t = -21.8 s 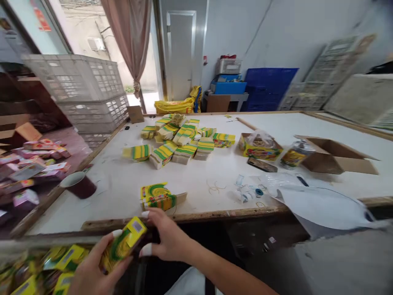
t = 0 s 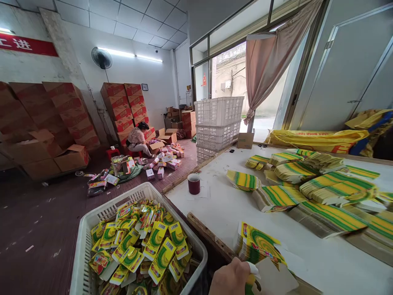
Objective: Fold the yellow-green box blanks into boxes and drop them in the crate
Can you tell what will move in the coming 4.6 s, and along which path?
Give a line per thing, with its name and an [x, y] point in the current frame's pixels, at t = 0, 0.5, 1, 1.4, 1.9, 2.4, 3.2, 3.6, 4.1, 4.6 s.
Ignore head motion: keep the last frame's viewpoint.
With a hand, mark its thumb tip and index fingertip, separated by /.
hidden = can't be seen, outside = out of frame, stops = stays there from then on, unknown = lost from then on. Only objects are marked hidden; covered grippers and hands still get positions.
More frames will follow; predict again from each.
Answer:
yellow-green box: [265, 280] [263, 279] outside outside outside outside outside outside [240, 288] [242, 274]
left hand: [241, 280]/[248, 271] outside/[251, 270] outside/[259, 283] outside outside/[259, 283] outside/[251, 280] outside/[251, 283] outside outside/[241, 267] [235, 258]/[225, 246]

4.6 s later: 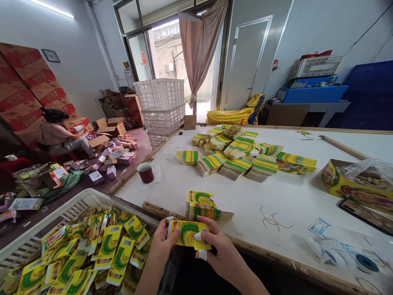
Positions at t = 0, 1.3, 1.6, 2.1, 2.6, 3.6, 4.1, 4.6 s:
yellow-green box: [189, 234] [197, 230] [198, 228] [154, 226] [140, 232] hidden hidden hidden
yellow-green box: hidden hidden hidden [201, 199] [204, 198] [191, 233] [203, 246] [208, 225]
left hand: [181, 226]/[176, 220] [190, 225]/[185, 218] [190, 226]/[185, 219] [147, 226]/[143, 221] [149, 234]/[144, 228] [186, 231]/[191, 222] [191, 238]/[188, 209] [220, 250]/[200, 220]
right hand: [198, 250]/[197, 245] [207, 228]/[208, 204] [207, 233]/[209, 203] [211, 219]/[216, 194] [217, 210]/[214, 198] [196, 257]/[197, 238] [223, 244]/[210, 246] [224, 251]/[228, 235]

